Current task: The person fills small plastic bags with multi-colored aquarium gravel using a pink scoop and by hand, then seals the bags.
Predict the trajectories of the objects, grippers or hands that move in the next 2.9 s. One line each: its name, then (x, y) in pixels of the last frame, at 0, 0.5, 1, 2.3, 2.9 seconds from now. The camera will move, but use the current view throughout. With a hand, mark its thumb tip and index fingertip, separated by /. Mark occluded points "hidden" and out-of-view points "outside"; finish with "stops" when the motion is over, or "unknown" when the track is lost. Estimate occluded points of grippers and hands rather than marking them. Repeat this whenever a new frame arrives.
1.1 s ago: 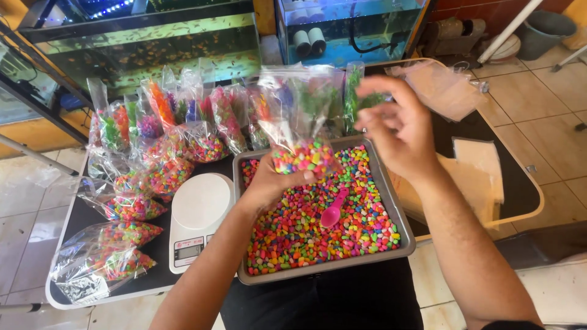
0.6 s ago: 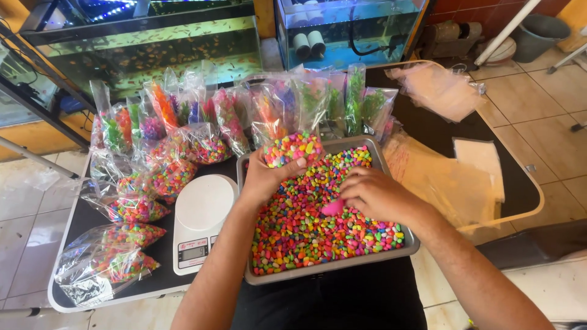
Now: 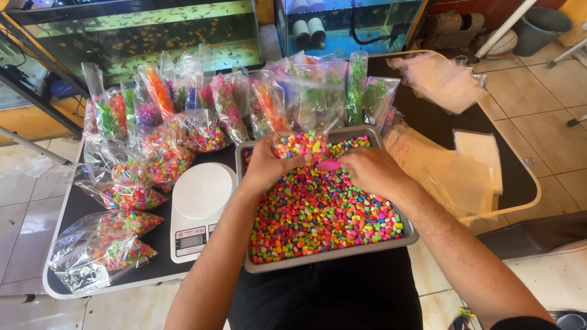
clear plastic bag of colorful gravel: (303, 130) (330, 166) (320, 161) stops
pink plastic scoop: (332, 165) (340, 213) (361, 181) (347, 120) (334, 121)
left hand: (310, 158)/(294, 137) (320, 187)/(316, 163) (321, 179)/(317, 152) (306, 144)/(314, 141) (300, 142)/(316, 142)
right hand: (344, 169)/(345, 174) (339, 213)/(342, 223) (367, 184)/(368, 197) (352, 115)/(360, 129) (346, 120)/(345, 133)

